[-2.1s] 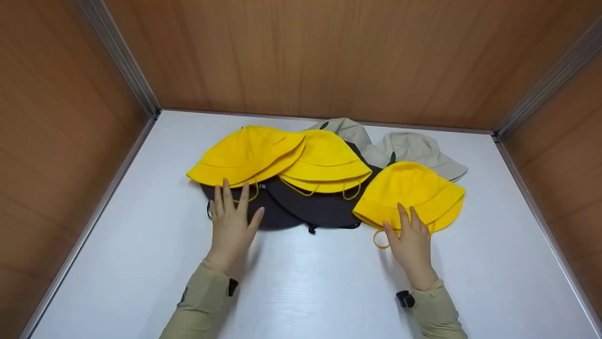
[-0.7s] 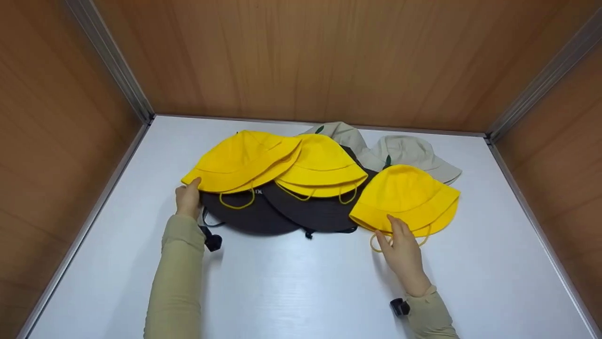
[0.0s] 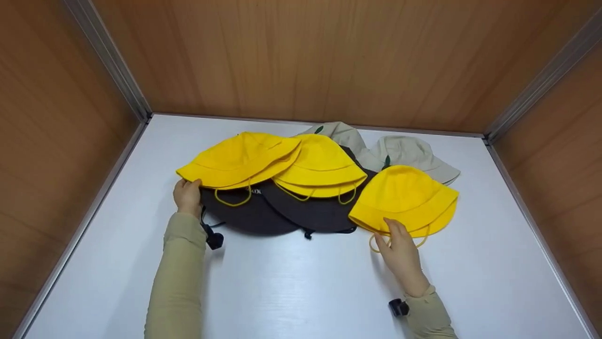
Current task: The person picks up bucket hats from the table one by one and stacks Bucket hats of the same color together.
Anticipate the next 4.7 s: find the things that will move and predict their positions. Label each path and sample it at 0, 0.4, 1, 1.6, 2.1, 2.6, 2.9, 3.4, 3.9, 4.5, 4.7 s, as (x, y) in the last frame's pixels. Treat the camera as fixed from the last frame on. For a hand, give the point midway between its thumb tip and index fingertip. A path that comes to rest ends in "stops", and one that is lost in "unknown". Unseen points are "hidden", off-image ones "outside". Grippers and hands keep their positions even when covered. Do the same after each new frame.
yellow bucket hat: (241, 160) (240, 159) (237, 154) (236, 144) (281, 166) (300, 200) (297, 201) (299, 200) (297, 217) (256, 227) (236, 237)
left hand: (188, 179) (188, 171) (186, 166) (192, 143) (229, 156) (249, 182) (243, 187) (231, 192) (251, 208) (212, 209) (198, 218)
right hand: (375, 228) (374, 228) (375, 230) (365, 223) (357, 199) (337, 214) (339, 213) (346, 212) (341, 221) (301, 227) (284, 237)

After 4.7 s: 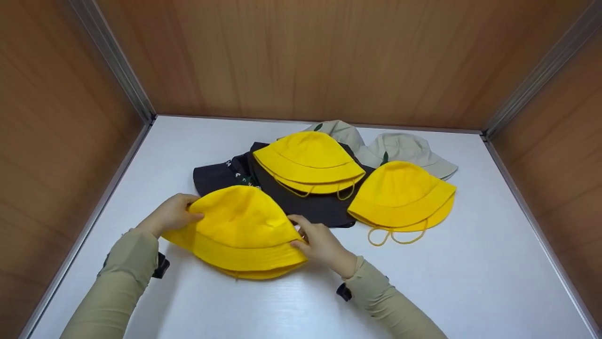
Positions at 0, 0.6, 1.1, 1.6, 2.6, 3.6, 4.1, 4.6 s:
yellow bucket hat: (237, 231) (214, 249) (208, 256) (207, 259) (198, 259) stops
left hand: (201, 214) (174, 225) (164, 234) (163, 241) (195, 218) (297, 260) (298, 256) (299, 255)
right hand: (284, 231) (260, 246) (250, 254) (248, 257) (280, 248) (342, 232) (364, 178) (357, 165)

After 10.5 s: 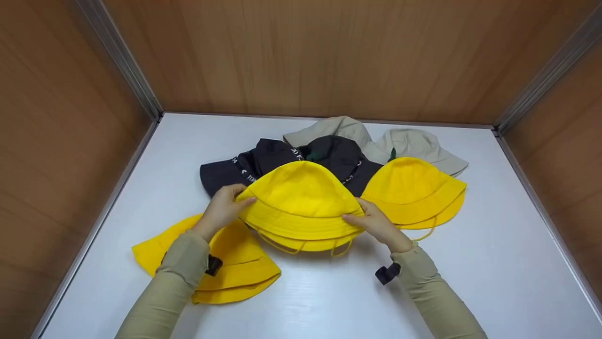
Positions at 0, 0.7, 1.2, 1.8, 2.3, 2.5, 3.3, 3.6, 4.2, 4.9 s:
yellow bucket hat: (301, 204) (265, 216) (244, 230) (218, 242) (209, 253) (209, 254) (208, 256) stops
left hand: (250, 197) (212, 212) (192, 227) (163, 242) (151, 249) (152, 248) (149, 251) (150, 248) stops
right hand: (336, 210) (303, 217) (284, 228) (260, 242) (252, 250) (252, 251) (251, 255) (251, 256) (249, 259) (253, 265)

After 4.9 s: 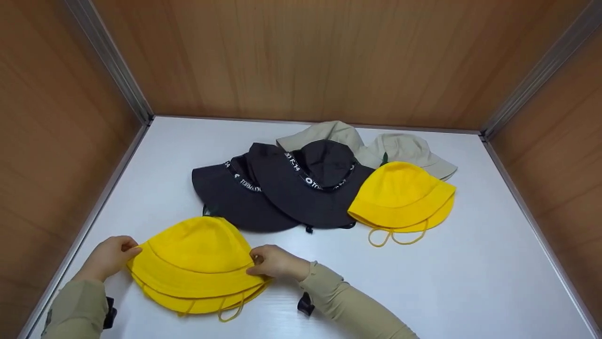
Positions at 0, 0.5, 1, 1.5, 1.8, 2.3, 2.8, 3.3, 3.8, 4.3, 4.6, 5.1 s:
left hand: (135, 252) (135, 250) (150, 235) (232, 237) (262, 239) (295, 233) (304, 234) stops
right hand: (246, 270) (250, 272) (280, 251) (335, 242) (349, 243) (356, 242) (356, 241) (367, 234) (424, 202) (440, 202) (434, 201) (434, 200)

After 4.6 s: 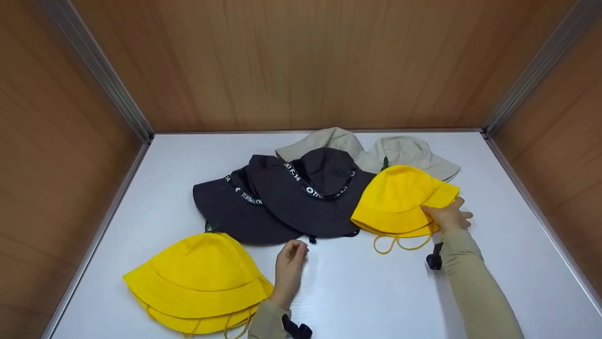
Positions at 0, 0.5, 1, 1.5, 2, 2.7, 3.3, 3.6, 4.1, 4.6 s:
yellow bucket hat: (405, 201) (405, 201) (408, 200) (407, 200) (401, 192) (370, 212) (358, 219) (343, 225) (344, 231) (341, 236)
left hand: (302, 246) (303, 247) (302, 247) (302, 246) (304, 243) (315, 215) (323, 222) (318, 221) (323, 226) (317, 227)
right hand: (438, 204) (438, 202) (443, 203) (435, 199) (433, 192) (403, 200) (391, 208) (405, 206) (393, 201) (380, 222)

